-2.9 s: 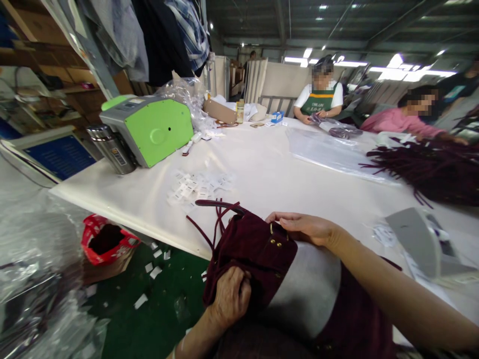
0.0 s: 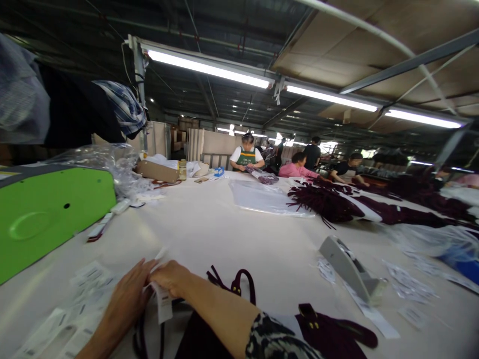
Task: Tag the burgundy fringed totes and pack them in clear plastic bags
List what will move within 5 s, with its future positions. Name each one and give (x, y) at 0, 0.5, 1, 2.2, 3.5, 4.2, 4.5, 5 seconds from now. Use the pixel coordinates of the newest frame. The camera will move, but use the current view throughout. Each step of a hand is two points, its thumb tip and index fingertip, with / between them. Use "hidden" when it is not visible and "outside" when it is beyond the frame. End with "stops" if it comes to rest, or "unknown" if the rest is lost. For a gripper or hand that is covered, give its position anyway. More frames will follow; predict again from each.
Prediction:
burgundy fringed tote with white band: (273, 341) (273, 341) (273, 341) outside outside outside outside outside
white paper hang tag: (163, 302) hidden hidden hidden hidden hidden hidden (285, 350)
left hand: (145, 284)/(154, 266) (129, 272)/(141, 263) (159, 273)/(166, 259) (226, 300)/(236, 299) (227, 310)/(242, 293) (230, 315)/(245, 302) (224, 297)/(226, 300) (241, 292)/(234, 300)

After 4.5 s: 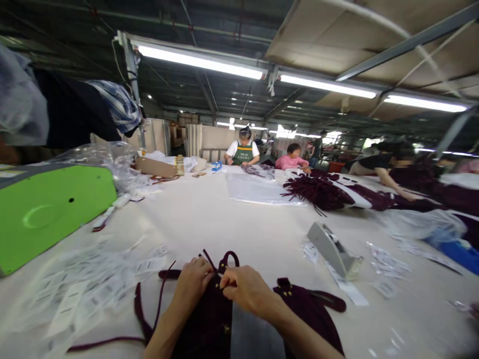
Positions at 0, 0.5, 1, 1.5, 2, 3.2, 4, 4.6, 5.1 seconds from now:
burgundy fringed tote with white band: (256, 327) (257, 358) stops
white paper hang tag: hidden (253, 309) (239, 299) (234, 301) (234, 301) hidden hidden (207, 311) (208, 301)
left hand: (211, 273)/(213, 276) (220, 267)/(216, 274) (225, 276)/(222, 280) (221, 276)/(216, 278) (224, 274)/(218, 278) (222, 274)/(221, 282) (210, 305)/(218, 292) (211, 342)/(213, 328) (204, 326)/(209, 311)
right hand: (228, 291)/(220, 287) (233, 291)/(229, 286) (228, 275)/(235, 268) (223, 277)/(224, 274) (226, 274)/(225, 275) (224, 278)/(222, 280) (233, 295)/(229, 294) (324, 276)/(311, 269) (328, 241)/(325, 243)

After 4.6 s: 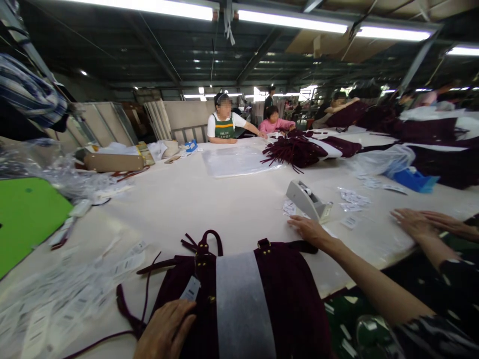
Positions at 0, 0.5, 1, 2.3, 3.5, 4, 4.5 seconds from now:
burgundy fringed tote with white band: (241, 304) (241, 304) (241, 304) (242, 325) (238, 329) (240, 325) (239, 332)
white paper hang tag: (190, 291) (187, 284) (187, 304) hidden (183, 299) (174, 314) (174, 314)
small glossy white barcode tag: hidden (303, 191) hidden (238, 300) (223, 308) (222, 293) (221, 287)
left hand: (192, 320)/(195, 305) (181, 310)/(186, 295) (188, 273)/(193, 268) (198, 251)/(198, 244) (184, 330)/(194, 292) (197, 255)/(204, 254) (199, 261)/(208, 253)
right hand: (299, 227)/(289, 224) (301, 196)/(298, 199) unknown

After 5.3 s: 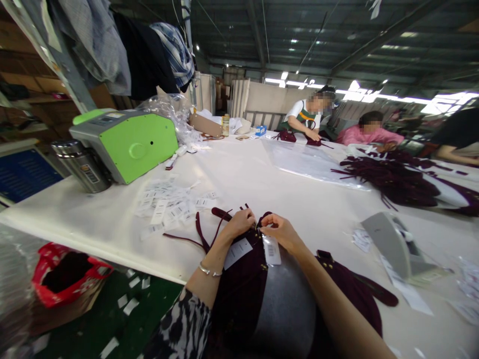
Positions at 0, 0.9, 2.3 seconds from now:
small glossy white barcode tag: (272, 250) (259, 235) hidden
left hand: (253, 221)/(255, 222) (252, 214)/(249, 214) (261, 216)/(262, 220)
right hand: (263, 229)/(263, 225) (256, 218)/(255, 220) (262, 219)/(257, 219)

